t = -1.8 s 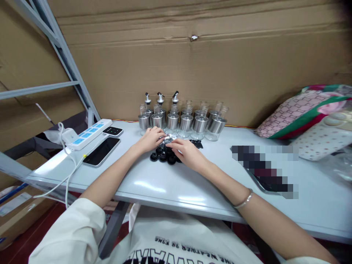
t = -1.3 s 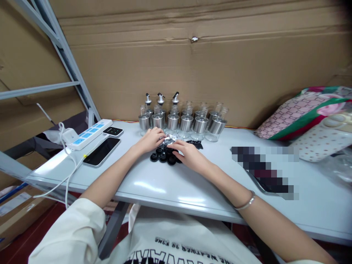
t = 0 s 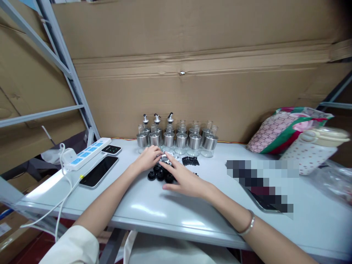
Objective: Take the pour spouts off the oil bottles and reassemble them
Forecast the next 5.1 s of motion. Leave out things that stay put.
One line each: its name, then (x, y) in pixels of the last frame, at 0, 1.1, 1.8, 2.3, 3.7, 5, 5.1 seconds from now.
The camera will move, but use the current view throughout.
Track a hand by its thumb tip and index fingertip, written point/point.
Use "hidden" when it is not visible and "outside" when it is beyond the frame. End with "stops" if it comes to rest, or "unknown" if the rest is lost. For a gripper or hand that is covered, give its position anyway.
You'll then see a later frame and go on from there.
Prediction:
glass oil bottle with steel sleeve: (169, 132) (171, 121) (173, 150) (179, 162) (174, 156) (168, 132) (168, 132)
silver pour spout: (170, 119) (173, 106) (183, 128) (193, 133) (187, 130) hidden hidden
black spout lever cap: (171, 114) (174, 101) (188, 120) (198, 122) hidden hidden hidden
black ribbed spout stopper: (169, 122) (172, 111) (180, 135) (191, 140) (189, 128) hidden hidden
left hand: (162, 156)/(164, 156) (168, 155)/(173, 149) (178, 162)/(171, 150) (183, 180)/(179, 165) (188, 168)/(180, 156) (159, 146)/(160, 137) (159, 146)/(161, 137)
right hand: (163, 189)/(158, 163) (173, 106)/(170, 101) (178, 135)/(178, 123) (182, 116)/(185, 117) (174, 123)/(174, 128) (168, 128)/(169, 129) (167, 129)/(168, 130)

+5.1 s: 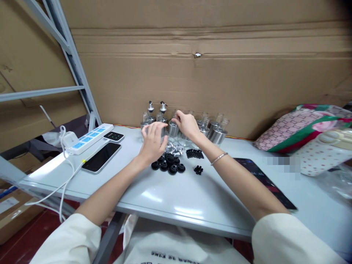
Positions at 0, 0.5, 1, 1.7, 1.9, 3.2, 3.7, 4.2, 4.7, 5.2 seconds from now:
silver pour spout: hidden hidden (185, 144) (180, 153) (179, 154) (183, 159) (181, 160) (184, 164) (176, 153) (176, 154)
black spout lever cap: hidden hidden hidden (183, 148) (182, 149) (186, 153) (185, 154) (188, 156) (203, 148) (199, 152)
left hand: (165, 136)/(167, 127) (165, 137)/(169, 129) (186, 158)/(181, 150) (178, 157)/(178, 153) (178, 160)/(175, 157) (186, 168)/(184, 166) (184, 166)/(176, 165) (190, 170)/(181, 167) (185, 159)/(172, 155) (185, 161)/(173, 157)
right hand: (174, 119)/(174, 119) (179, 121)/(180, 116) (182, 145)/(187, 138) (179, 157)/(184, 147) (179, 156)/(183, 149) (185, 156)/(183, 156) (180, 161)/(185, 154) (190, 154)/(191, 159) (205, 144)/(204, 150) (200, 148)/(201, 154)

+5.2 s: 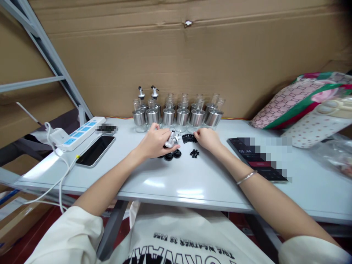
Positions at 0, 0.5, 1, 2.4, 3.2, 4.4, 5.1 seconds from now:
silver pour spout: (171, 140) (171, 140) (171, 141) (174, 147) stops
small black spout plug: hidden hidden hidden (178, 139) (194, 144) (191, 153) (191, 157)
left hand: (180, 146)/(167, 143) (179, 146)/(166, 144) (179, 146)/(167, 144) (182, 159)/(169, 151) (181, 156)/(166, 151) stops
right hand: (196, 133)/(197, 138) (202, 132)/(203, 137) (198, 134)/(198, 140) (176, 136)/(183, 144) (195, 145)/(197, 149) (187, 152)/(194, 152) (187, 160)/(193, 153)

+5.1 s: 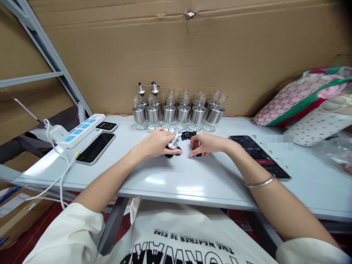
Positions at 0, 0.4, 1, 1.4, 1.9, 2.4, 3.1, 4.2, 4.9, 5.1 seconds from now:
silver pour spout: (174, 142) (174, 142) (171, 134) (170, 133) (172, 130) (178, 131) (173, 132) (178, 133) (174, 131) (174, 131)
black ribbed spout stopper: hidden hidden hidden (177, 135) (179, 133) (185, 133) (178, 133) (185, 134) (179, 132) (180, 131)
left hand: (181, 153)/(168, 147) (182, 153)/(168, 147) (180, 138)/(164, 143) (178, 135)/(166, 144) (176, 136)/(167, 145) (176, 130)/(172, 131) (172, 128)/(164, 137) (177, 136)/(173, 135) (173, 132)/(168, 133) (173, 130)/(168, 133)
right hand: (188, 157)/(193, 150) (196, 159)/(196, 147) (172, 147)/(179, 143) (176, 144)/(182, 148) (182, 138)/(183, 143) (185, 131)/(194, 142) (176, 132)/(180, 140) (187, 125)/(183, 137) (180, 130)/(178, 136) (181, 132)/(179, 134)

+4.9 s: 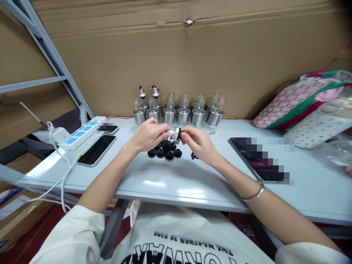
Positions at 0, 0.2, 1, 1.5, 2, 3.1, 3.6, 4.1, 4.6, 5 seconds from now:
silver pour spout: (174, 133) (174, 133) (173, 133) (162, 121) (162, 129) (163, 131) (163, 131) hidden hidden hidden
black ribbed spout stopper: (179, 134) (180, 134) (179, 134) (184, 128) (182, 130) (179, 147) (178, 148) (173, 147) stops
left hand: (173, 134)/(168, 135) (173, 133)/(168, 136) (172, 130)/(162, 140) (159, 122)/(158, 125) (160, 129)/(159, 128) (159, 130)/(161, 130) (160, 130)/(161, 130) (158, 128)/(159, 129) (163, 133)/(165, 132) (163, 134)/(163, 137)
right hand: (180, 133)/(178, 139) (181, 135)/(179, 137) (181, 137)/(179, 135) (189, 131)/(180, 126) (186, 132)/(178, 127) (183, 148)/(177, 148) (181, 149)/(175, 150) (185, 146)/(176, 145) (171, 93)/(165, 90) (153, 91)/(154, 89)

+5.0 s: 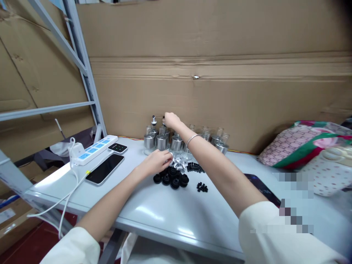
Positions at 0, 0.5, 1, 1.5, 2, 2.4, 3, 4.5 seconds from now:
glass oil bottle with steel sleeve: (164, 134) (170, 119) (185, 151) (181, 167) (179, 163) (177, 166) (180, 174) (175, 154)
silver pour spout with black cap and stopper: (165, 120) (172, 102) (201, 118) (194, 131) (193, 129) (193, 131) (188, 133) (199, 132)
left hand: (170, 160)/(170, 163) (167, 146)/(168, 140) (192, 165)/(179, 139) (191, 191)/(190, 168) (187, 181)/(189, 166) (177, 185)/(187, 169) (175, 192)/(195, 172) (178, 163)/(178, 144)
right hand: (164, 120)/(165, 118) (172, 100)/(172, 98) (195, 102)/(195, 115) (182, 103)/(194, 125) (192, 107)/(199, 125) (182, 111)/(195, 126) (192, 102)/(195, 128) (194, 99)/(206, 121)

